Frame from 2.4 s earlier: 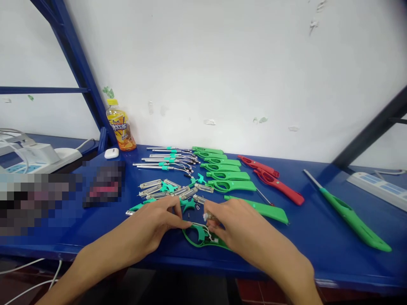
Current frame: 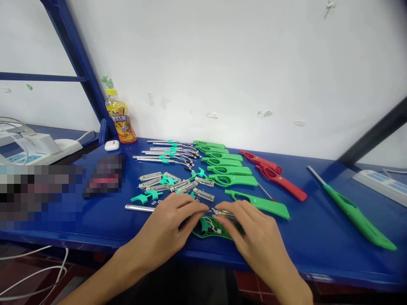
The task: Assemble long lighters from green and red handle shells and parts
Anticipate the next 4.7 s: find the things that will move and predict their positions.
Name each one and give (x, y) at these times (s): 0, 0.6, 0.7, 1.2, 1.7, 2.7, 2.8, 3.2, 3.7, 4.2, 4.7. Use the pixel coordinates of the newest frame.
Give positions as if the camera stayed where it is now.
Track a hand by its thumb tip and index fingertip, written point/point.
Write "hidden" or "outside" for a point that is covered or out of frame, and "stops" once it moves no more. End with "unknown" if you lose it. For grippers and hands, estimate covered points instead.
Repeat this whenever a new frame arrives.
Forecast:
clear lighter fuel tank: (224, 213) (223, 216) (223, 216) (222, 217) (219, 218) (216, 218) (217, 217) (216, 218) (225, 223) (222, 222) (217, 214)
right hand: (218, 217)/(217, 211) (218, 219)/(215, 214) (217, 220)/(215, 215) (217, 219)/(215, 215) (223, 219)/(216, 220) (223, 218)/(217, 222) (223, 219)/(217, 222) (221, 220)/(216, 222) (216, 225)/(217, 219) (221, 222)/(218, 217) (219, 216)/(220, 214)

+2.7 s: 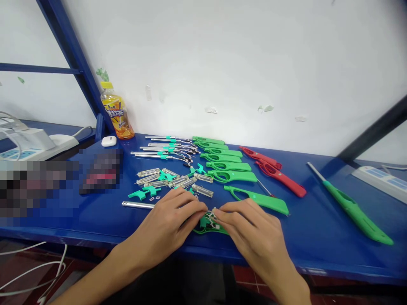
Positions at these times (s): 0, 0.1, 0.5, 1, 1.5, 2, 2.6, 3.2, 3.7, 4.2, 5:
clear lighter fuel tank: (216, 213) (216, 213) (216, 213) (224, 219) (221, 217) (216, 209) (217, 211) (216, 212) (217, 211) (221, 211) (220, 212)
left hand: (203, 211)/(208, 212) (203, 211)/(208, 213) (205, 213)/(207, 216) (205, 213)/(208, 216) (203, 210)/(206, 214) (201, 208)/(205, 211) (202, 211)/(205, 214) (203, 211)/(206, 214) (203, 213)/(207, 215) (202, 213)/(207, 214) (171, 209)/(181, 220)
right hand: (223, 214)/(216, 217) (223, 214)/(216, 218) (220, 216)/(215, 218) (215, 220)/(216, 215) (220, 218)/(217, 213) (218, 212)/(220, 210) (223, 209)/(219, 211) (221, 212)/(217, 213) (223, 210)/(217, 212) (217, 215)/(213, 209) (215, 212)/(212, 212)

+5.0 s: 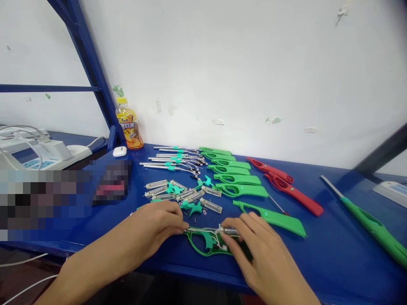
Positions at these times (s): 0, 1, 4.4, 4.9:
clear lighter fuel tank: (231, 231) (234, 234) (231, 239) (230, 243)
left hand: (179, 225)/(189, 238) (182, 224)/(184, 240) (169, 228)/(205, 232) (166, 228)/(208, 234)
right hand: (225, 232)/(222, 230) (227, 235)/(221, 237) (238, 233)/(231, 244) (237, 238)/(226, 242)

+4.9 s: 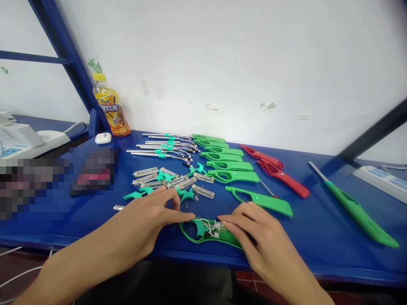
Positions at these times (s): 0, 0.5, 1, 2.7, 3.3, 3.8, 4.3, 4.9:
clear lighter fuel tank: (221, 226) (220, 228) (224, 227) (232, 227) (232, 227) hidden hidden hidden
green handle cover shell: (262, 200) (262, 200) (262, 200) (262, 200) (264, 205) (216, 223) (213, 223) (211, 223)
right hand: (228, 221)/(217, 226) (225, 228)/(219, 235) (233, 225)/(222, 219) (259, 205)/(250, 197) (257, 208)/(252, 200) (225, 232)/(213, 224) (220, 231)/(207, 225) (218, 233)/(202, 226)

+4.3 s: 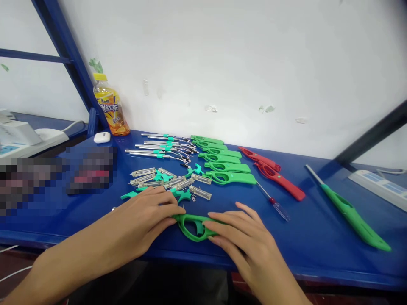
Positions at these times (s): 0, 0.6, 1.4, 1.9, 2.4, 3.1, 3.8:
green handle cover shell: (209, 225) (207, 225) (209, 225) (209, 226) (211, 225) (234, 213) (236, 217)
left hand: (176, 218)/(188, 220) (174, 218)/(186, 220) (171, 219)/(184, 220) (171, 219)/(186, 221) (177, 220)/(187, 201) (192, 222)/(200, 224) (185, 216)/(189, 223)
right hand: (215, 233)/(203, 226) (213, 235)/(198, 227) (214, 233)/(201, 223) (211, 236)/(202, 228) (215, 233)/(206, 227) (238, 223)/(224, 208) (240, 225)/(225, 207)

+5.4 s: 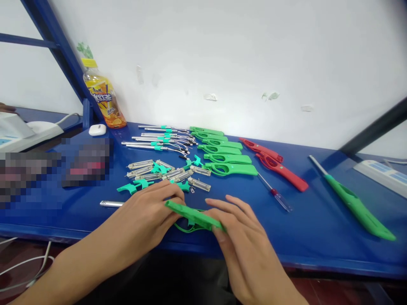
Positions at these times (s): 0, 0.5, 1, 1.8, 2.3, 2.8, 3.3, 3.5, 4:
open green lighter body with nozzle and trigger: (201, 225) (206, 221) (209, 220) (207, 221) (206, 225) (207, 224) (208, 226) (210, 226) (212, 227)
green handle cover shell: (207, 220) (214, 207) (223, 209) (226, 208) (211, 218) (212, 218) (214, 219) stops
left hand: (182, 206)/(183, 218) (188, 217)/(196, 217) (192, 224)/(200, 215) (174, 198)/(190, 170) (174, 214)/(179, 214) (175, 214)/(186, 212) (178, 216)/(190, 215) (178, 216)/(189, 217) (179, 217)/(191, 219)
right hand: (220, 229)/(199, 218) (220, 216)/(205, 205) (229, 216)/(218, 204) (223, 218)/(224, 185) (213, 223)/(206, 210) (214, 222)/(210, 214) (219, 221)/(213, 214) (222, 217)/(214, 213) (226, 218)/(214, 210)

